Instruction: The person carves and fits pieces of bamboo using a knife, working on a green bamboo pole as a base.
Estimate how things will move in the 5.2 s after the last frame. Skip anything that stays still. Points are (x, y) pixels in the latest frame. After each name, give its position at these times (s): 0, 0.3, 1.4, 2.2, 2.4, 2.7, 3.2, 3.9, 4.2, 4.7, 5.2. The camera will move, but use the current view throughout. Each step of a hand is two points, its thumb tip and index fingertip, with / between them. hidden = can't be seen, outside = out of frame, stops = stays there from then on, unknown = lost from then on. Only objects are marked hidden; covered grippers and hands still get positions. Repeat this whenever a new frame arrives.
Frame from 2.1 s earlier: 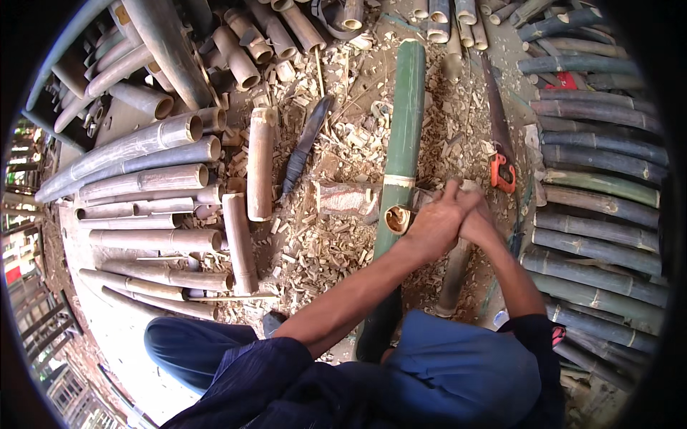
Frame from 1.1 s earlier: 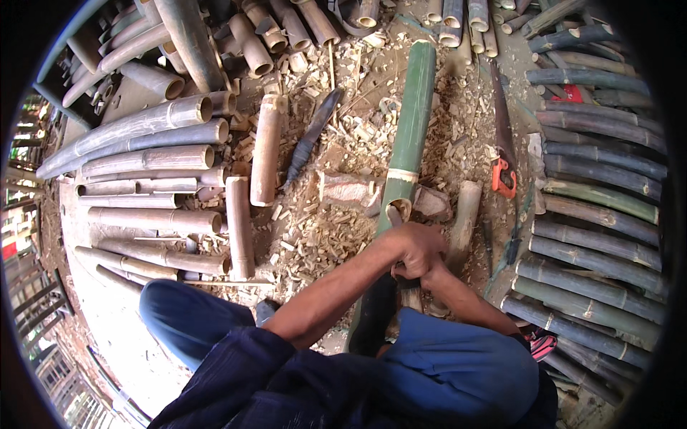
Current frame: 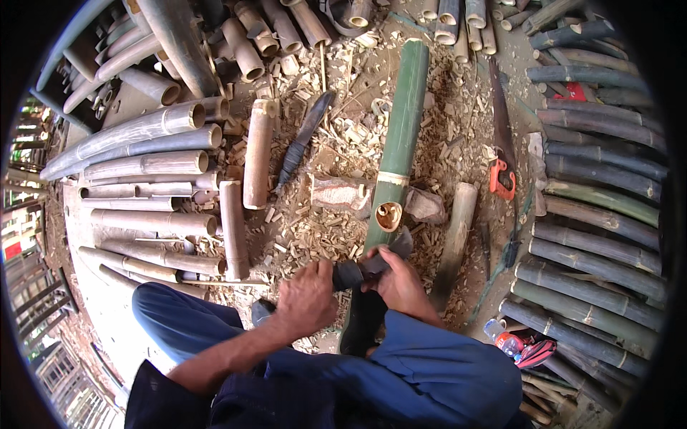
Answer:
curved carving knife with black-wrapped handle: (363, 269) (358, 239) (374, 228) (417, 214) (425, 212) (432, 203) (444, 188) (405, 273) (401, 269) (391, 262) (354, 206)
left hand: (329, 298)/(324, 272) (325, 243)/(321, 238) (349, 238)/(343, 231) (432, 252)/(466, 234) (433, 227)/(469, 194) (431, 216)/(439, 167) (427, 211)/(436, 158) (404, 276)/(442, 247) (444, 259)/(454, 212) (380, 287)/(392, 240) (319, 213)/(319, 202)
right hand: (384, 247)/(370, 253) (381, 231)/(364, 233) (392, 212)/(379, 213) (425, 229)/(428, 218) (436, 215)/(436, 204) (414, 195)/(416, 187) (411, 194)/(415, 190) (393, 251)/(392, 242) (428, 242)/(424, 229) (395, 248)/(385, 245) (374, 211)/(358, 213)

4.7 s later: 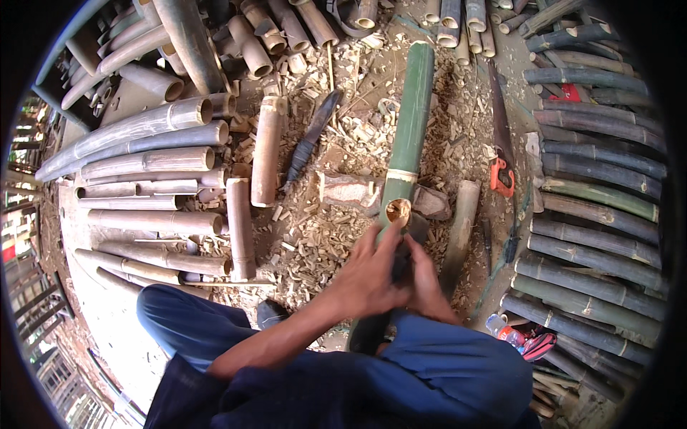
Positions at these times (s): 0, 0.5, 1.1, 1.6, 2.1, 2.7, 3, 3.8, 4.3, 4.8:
curved carving knife with black-wrapped handle: (403, 257) (440, 194) (419, 274) (484, 229) (466, 278) (482, 196) (448, 211) (445, 226) (426, 290) (477, 276)
left hand: (394, 282)/(405, 235) (333, 209)/(332, 199) (386, 298)/(364, 283) (358, 223)/(356, 220) (431, 292)/(453, 274) (445, 216)/(460, 165) (457, 227)/(457, 171) (456, 247)/(464, 186) (415, 240)/(432, 194) (384, 205)/(363, 200)
right hand: (406, 244)/(395, 241) (385, 208)/(370, 210) (389, 243)/(385, 251) (395, 209)/(382, 208) (408, 252)/(404, 248) (433, 201)/(433, 191) (441, 216)/(440, 203) (442, 240)/(433, 217) (391, 255)/(385, 248) (464, 271)/(472, 260)

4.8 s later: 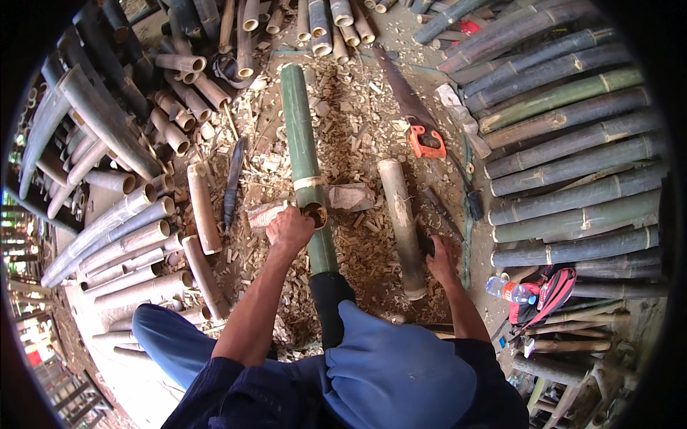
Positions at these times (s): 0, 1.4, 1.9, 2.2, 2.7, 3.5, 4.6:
metal chisel: (442, 212) (374, 228) (363, 229) (356, 208) (336, 206) (343, 182) (277, 206)
thick frayed bamboo mallet: (403, 228) (405, 227) (454, 238) (482, 236) (384, 215) (408, 201) (335, 146)
left hand: (310, 218)/(293, 221) (398, 239)/(387, 229) (384, 239)/(379, 231) (387, 215)/(380, 205) (368, 227)/(368, 213) (378, 185)/(370, 188) (251, 185)/(260, 187)
right hand: (432, 248)/(435, 234) (395, 252)/(416, 233) (437, 265)/(447, 245) (433, 278)/(462, 249) (391, 284)/(420, 242) (409, 250)/(439, 204) (374, 231)/(367, 128)

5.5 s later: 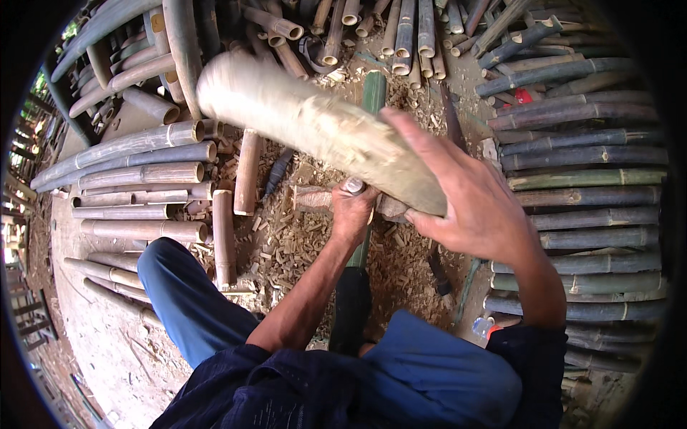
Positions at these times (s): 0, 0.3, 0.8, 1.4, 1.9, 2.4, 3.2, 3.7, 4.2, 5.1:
metal chisel: (353, 190) (355, 195) (357, 205) (366, 215) (350, 207) (356, 206) (365, 206) (349, 185) (378, 202) (414, 224)
thick frayed bamboo mallet: (349, 139) (379, 173) (394, 174) (384, 169) (360, 173) (360, 198) (381, 183) (396, 179) (359, 179) (436, 187)
left hand: (381, 184)/(377, 171) (392, 184)/(393, 182) (361, 190)/(362, 190) (370, 200)/(375, 204) (352, 194)/(358, 191) (354, 193)/(347, 181) (395, 212)/(396, 201) (343, 162)/(343, 164) (354, 165)/(354, 161) (423, 227)/(428, 207)
right hand: (422, 216)/(390, 128) (437, 232)/(418, 145) (430, 234)/(430, 156) (427, 237)/(423, 155) (422, 242)/(396, 166) (424, 234)/(380, 172) (439, 246)/(420, 168) (435, 242)/(437, 166) (424, 234)/(393, 165) (445, 254)/(468, 186)

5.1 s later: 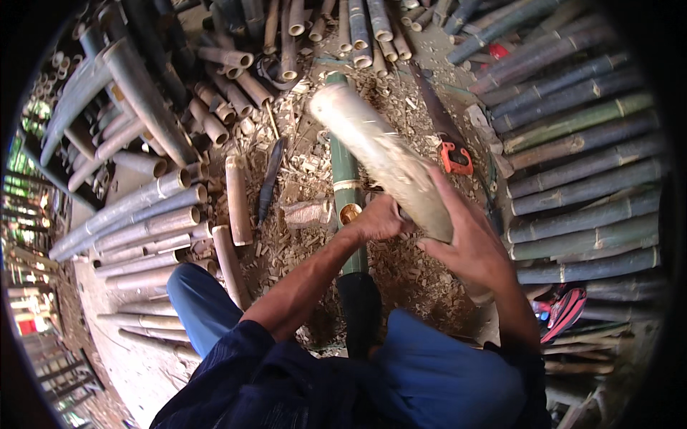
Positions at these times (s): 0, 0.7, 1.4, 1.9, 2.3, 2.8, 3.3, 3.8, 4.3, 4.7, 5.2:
metal chisel: (386, 220) (399, 188) (276, 250) (292, 265) stops
thick frayed bamboo mallet: (403, 175) (443, 204) (412, 233) (412, 233) (412, 233) (417, 227) (418, 231) (422, 232) (419, 184) (485, 170) (474, 155)
short tan bamboo tube: (237, 201) (237, 201) (237, 201) (237, 201) (230, 195) (236, 191) (320, 183) (366, 206) (363, 207) (373, 208) (380, 209)
left hand: (412, 216)/(413, 194) (401, 196)/(398, 190) (291, 247)/(284, 247) (282, 252)/(278, 253) (235, 209)/(219, 201) (248, 191)/(233, 188) (338, 169)/(332, 136) (386, 232)/(401, 190) (381, 240)/(403, 204) (400, 222)/(384, 184) (401, 219)/(396, 188)
right hand: (429, 243)/(435, 164) (437, 255)/(476, 207) (399, 242)/(391, 236) outside/(233, 408) (356, 275)/(367, 276) (403, 270)/(426, 262) (406, 269)/(420, 261) (414, 267)/(424, 251) (415, 273)/(454, 225) (423, 270)/(472, 218) (423, 265)/(459, 218)

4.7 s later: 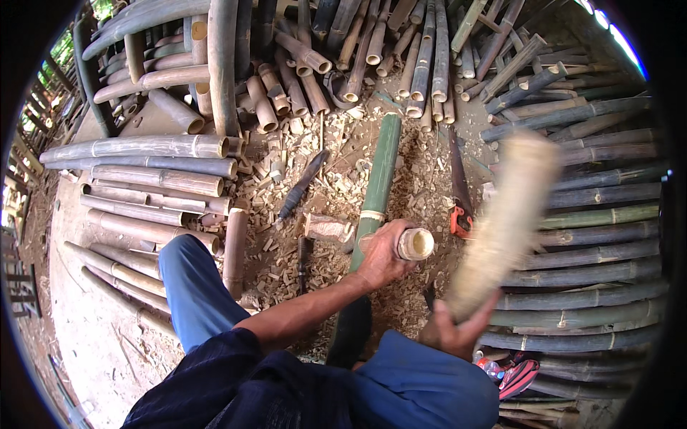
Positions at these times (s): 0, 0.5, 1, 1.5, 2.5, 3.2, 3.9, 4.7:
metal chisel: (304, 264) (304, 264) (302, 269) (306, 262) (329, 260) (290, 261) (262, 247) hidden
thick frayed bamboo mallet: (497, 238) (492, 225) (465, 249) (424, 280) (411, 281) (410, 281) (470, 238) (469, 246)
left hand: (413, 261)/(412, 226) (414, 259)/(419, 232) (302, 278)/(320, 276) (313, 284)/(326, 278) (334, 262)/(331, 264) (293, 250)/(295, 255) (259, 257)/(252, 240) (300, 243)/(296, 216)
right hand: (431, 303)/(476, 271) (430, 299)/(465, 269) (438, 275)/(460, 258) (403, 306)/(425, 302) (393, 308)/(416, 297) (387, 309)/(414, 302) (466, 265)/(480, 254) (413, 360)/(431, 349)

